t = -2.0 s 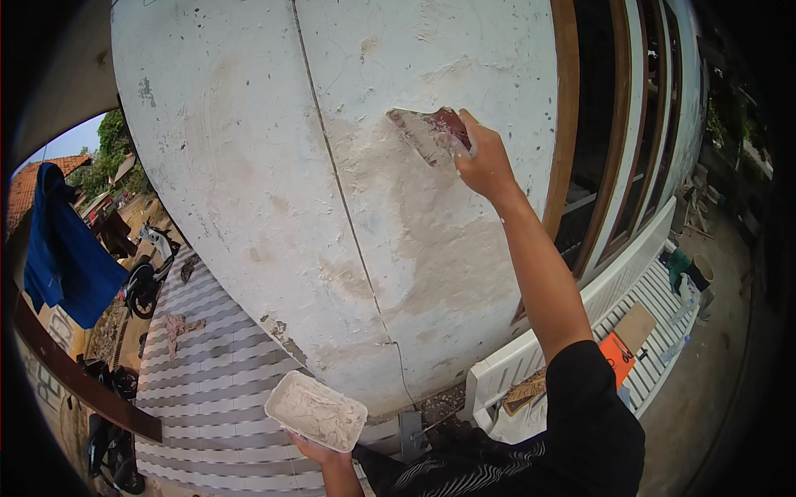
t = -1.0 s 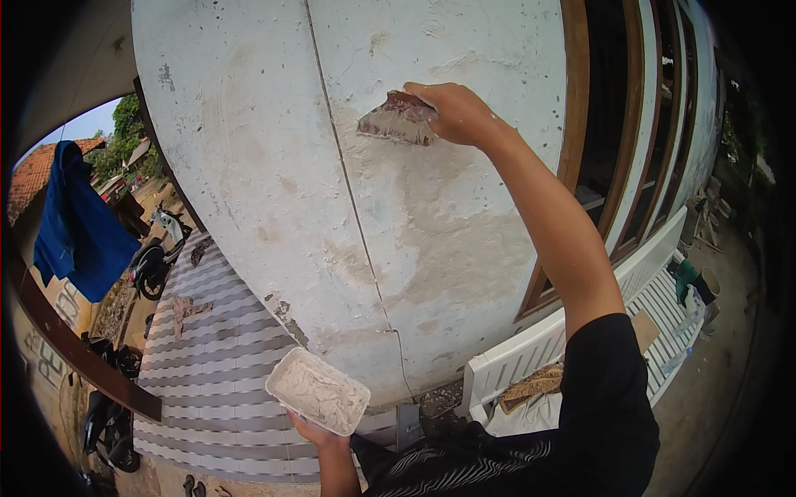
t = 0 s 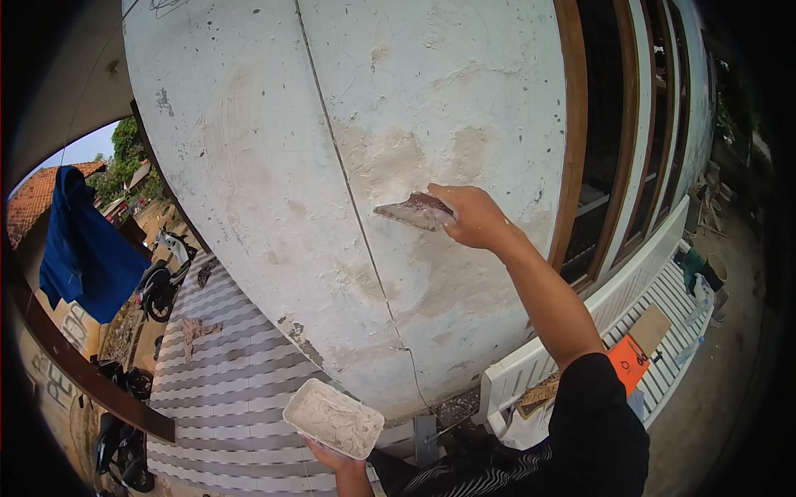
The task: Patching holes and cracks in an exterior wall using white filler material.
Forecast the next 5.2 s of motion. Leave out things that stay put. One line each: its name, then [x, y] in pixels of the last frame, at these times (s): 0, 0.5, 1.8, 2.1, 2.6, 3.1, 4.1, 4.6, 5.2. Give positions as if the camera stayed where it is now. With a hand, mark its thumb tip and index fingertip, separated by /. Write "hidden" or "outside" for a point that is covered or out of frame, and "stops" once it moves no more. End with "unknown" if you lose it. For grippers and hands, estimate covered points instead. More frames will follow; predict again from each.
red putty scraper: [415, 211] [455, 198] [415, 236] [454, 205] [449, 192] [487, 207] [375, 281] [470, 233] [419, 302]
right hand: [445, 212]/[430, 191] [461, 217]/[463, 196] [435, 260]/[434, 242] [455, 217]/[449, 219] [455, 209]/[459, 203] [483, 231]/[486, 215] [379, 320]/[374, 303] [471, 263]/[467, 238] [436, 321]/[431, 310]

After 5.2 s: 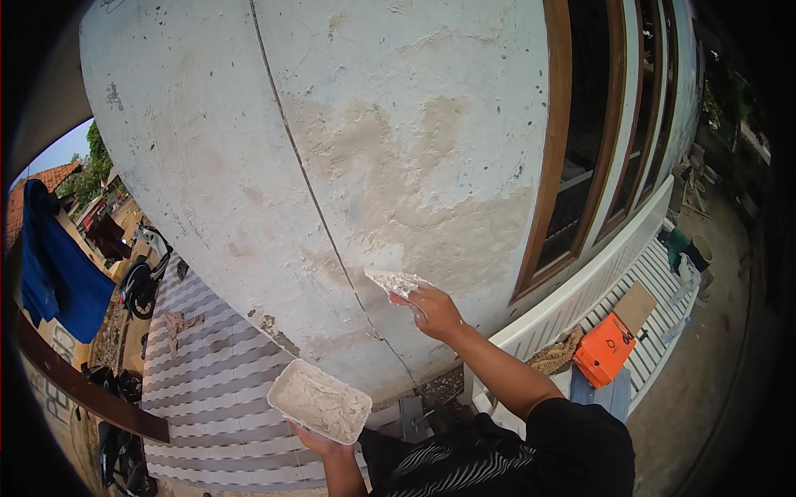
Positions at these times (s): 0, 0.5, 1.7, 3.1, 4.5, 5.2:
red putty scraper: [396, 286] [389, 299] [375, 213] [376, 336] [386, 397] [389, 404]
plastic tub of white filler: [320, 401] [328, 404] [331, 406] [360, 392] [324, 390] [324, 391]
left hand: [288, 413]/[297, 384] [295, 418]/[305, 389] [298, 422]/[308, 390] [318, 403]/[336, 365] [288, 412]/[298, 373] [296, 418]/[302, 379]
right hand: [415, 305]/[409, 295] [411, 315]/[400, 308] [413, 215]/[394, 201] [392, 330]/[388, 318] [395, 380]/[376, 367] [380, 384]/[364, 385]

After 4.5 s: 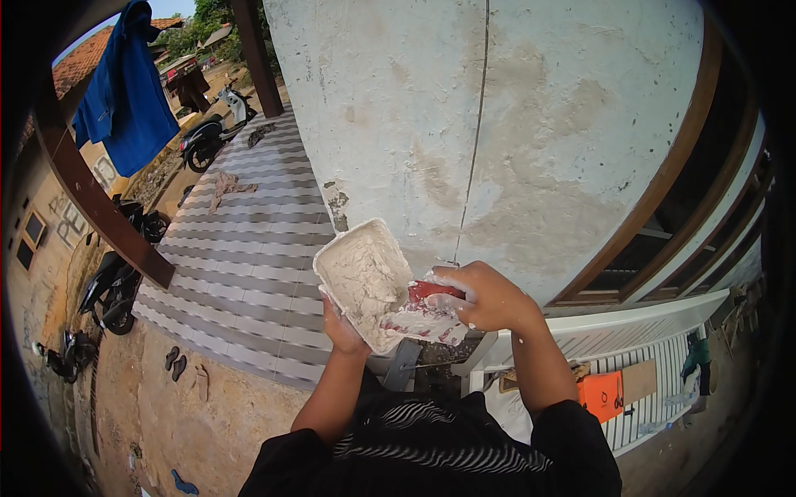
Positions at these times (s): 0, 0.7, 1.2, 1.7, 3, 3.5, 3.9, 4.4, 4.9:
red putty scraper: [425, 314] [418, 326] [434, 266] [426, 21] [334, 31] outside [336, 67] [381, 11] outside
plastic tub of white filler: [366, 283] [364, 285] [343, 267] [319, 279] [331, 275] [319, 283] [323, 280] [318, 285] [319, 286]
left hand: [319, 289]/[349, 256] [324, 299]/[347, 266] [301, 279]/[323, 245] [279, 291]/[298, 256] [294, 286]/[312, 255] [283, 296]/[300, 265] stops
right hand: [442, 303]/[432, 281] [421, 303]/[404, 298] [449, 241]/[436, 233] [427, 40]/[438, 13] [343, 63]/[336, 51] [346, 13]/[340, 7] [358, 84]/[347, 79] [391, 41]/[389, 38] outside

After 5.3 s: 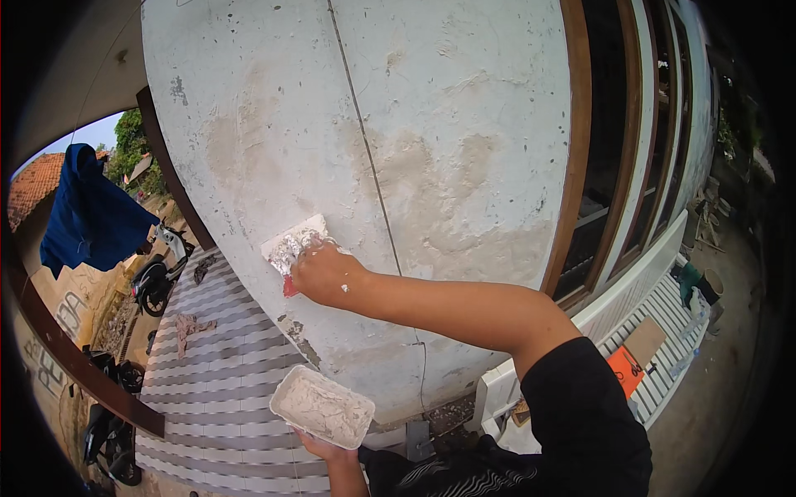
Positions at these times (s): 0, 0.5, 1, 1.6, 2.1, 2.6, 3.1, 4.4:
red putty scraper: [295, 251] [454, 352] [439, 405] [412, 414] [409, 406] [402, 404] [400, 391] [409, 365]
plastic tub of white filler: [322, 408] [355, 404] [402, 412] [375, 427] [389, 419] [391, 416] [380, 409] [366, 405]
left hand: [290, 420]/[299, 390] [320, 415]/[334, 385] [364, 419]/[378, 395] [343, 429]/[360, 401] [357, 421]/[373, 395] [361, 420]/[379, 395] [343, 414]/[362, 388] [335, 421]/[346, 389]
right hand: [304, 281]/[310, 275] [461, 365]/[455, 353] [443, 412]/[440, 398] [420, 417]/[418, 397] [416, 410]/[424, 383] [427, 372]/[440, 374] [426, 364]/[423, 361] [420, 369]/[418, 361]

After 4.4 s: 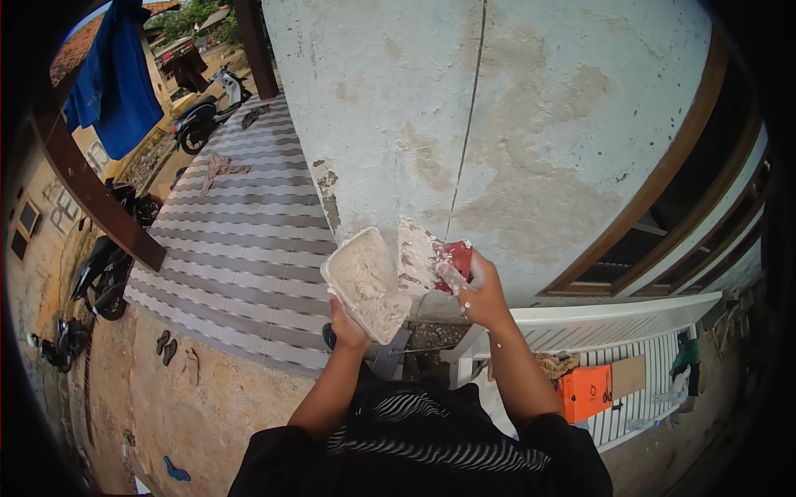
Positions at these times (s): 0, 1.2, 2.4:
red putty scraper: [430, 260] [413, 312] outside
plastic tub of white filler: [367, 285] [399, 318] outside
left hand: [328, 290]/[353, 260] [362, 312]/[390, 289] [381, 476]/[421, 476]
right hand: [440, 269]/[441, 260] [431, 320]/[436, 302] outside

